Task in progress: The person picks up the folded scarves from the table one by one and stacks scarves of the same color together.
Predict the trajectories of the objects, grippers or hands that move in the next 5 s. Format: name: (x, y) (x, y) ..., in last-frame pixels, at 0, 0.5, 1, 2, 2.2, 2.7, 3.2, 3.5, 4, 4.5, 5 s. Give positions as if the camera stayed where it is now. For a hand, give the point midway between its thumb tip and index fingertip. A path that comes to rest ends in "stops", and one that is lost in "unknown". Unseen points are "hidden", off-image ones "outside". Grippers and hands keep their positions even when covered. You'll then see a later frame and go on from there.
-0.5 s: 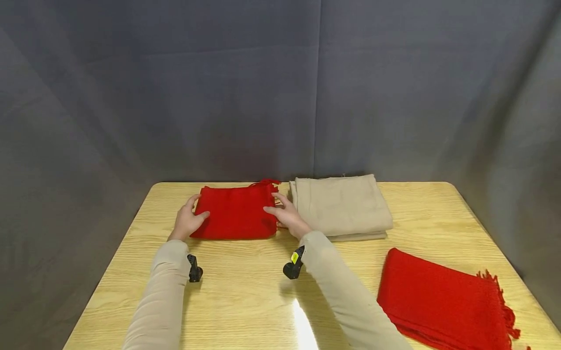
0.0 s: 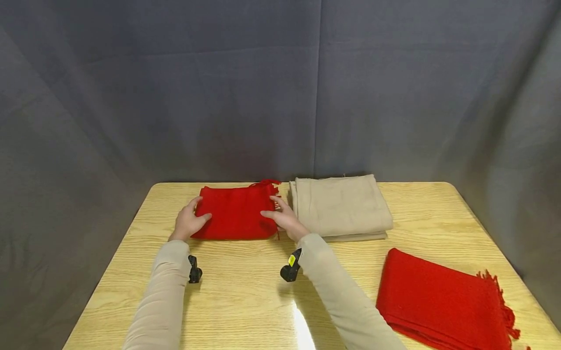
smaller folded red scarf: (236, 213) (233, 217) (230, 224) (230, 226) (231, 229) (231, 232) (231, 232) (229, 231) (228, 226) (228, 223) (231, 220)
left hand: (211, 204) (205, 207) (206, 212) (209, 214) (212, 214) (213, 217) (212, 217) (209, 216) (208, 211) (206, 206) (207, 205)
right hand: (268, 202) (267, 204) (265, 209) (267, 214) (266, 215) (264, 217) (264, 219) (262, 218) (263, 214) (264, 209) (267, 206)

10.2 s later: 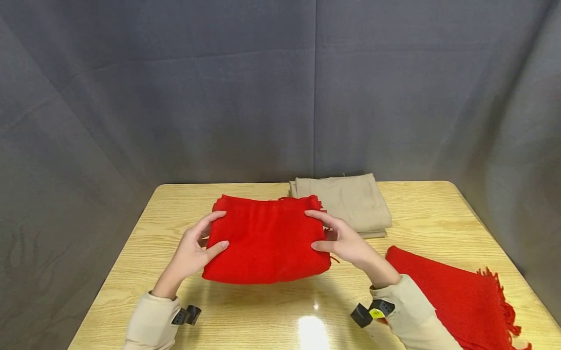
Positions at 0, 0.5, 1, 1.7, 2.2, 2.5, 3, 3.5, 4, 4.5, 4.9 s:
smaller folded red scarf: (267, 240) (273, 243) (279, 249) (288, 258) (294, 263) (296, 268) (300, 275) (301, 285) (302, 295) (303, 300) (302, 300)
left hand: (232, 225) (238, 228) (243, 233) (252, 241) (257, 246) (259, 250) (263, 259) (265, 267) (265, 276) (265, 281) (262, 281)
right hand: (308, 225) (314, 230) (321, 236) (329, 245) (334, 250) (336, 254) (338, 262) (340, 270) (339, 279) (341, 284) (344, 286)

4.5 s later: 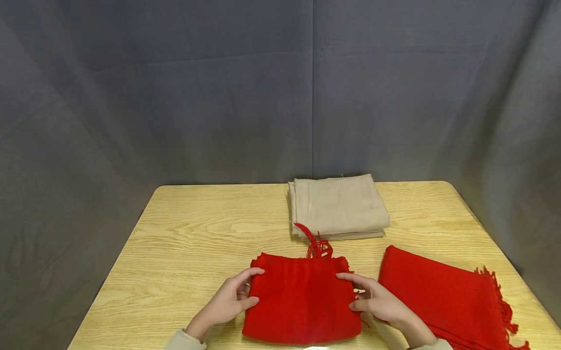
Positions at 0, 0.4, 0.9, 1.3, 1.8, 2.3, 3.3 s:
left hand: (264, 280) (262, 280) (255, 276) (255, 263) (281, 251) (308, 243) (349, 236)
right hand: (340, 284) (343, 285) (349, 286) (362, 282) (379, 277) (397, 273) (439, 267)

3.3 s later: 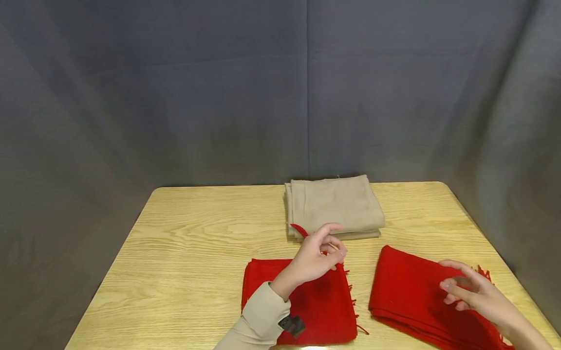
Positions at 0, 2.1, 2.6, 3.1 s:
left hand: (343, 236) (379, 240) (377, 243) (383, 254)
right hand: (432, 267) (474, 275) (469, 278) (460, 279)

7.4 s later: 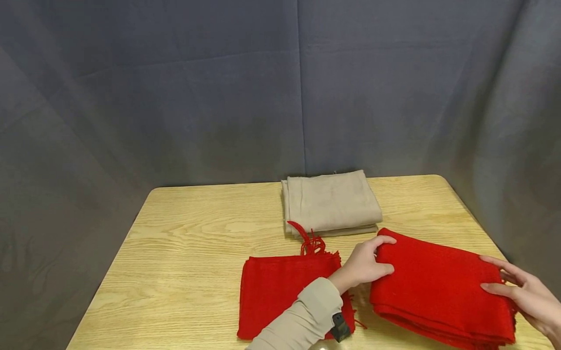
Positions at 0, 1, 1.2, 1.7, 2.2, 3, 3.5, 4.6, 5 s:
larger folded red scarf: (441, 287) (438, 280) (438, 279) (436, 277) (434, 275) (430, 274) (425, 273) (411, 271) (407, 269)
left hand: (389, 251) (385, 243) (384, 242) (381, 240) (377, 239) (373, 238) (368, 237) (357, 235) (353, 235)

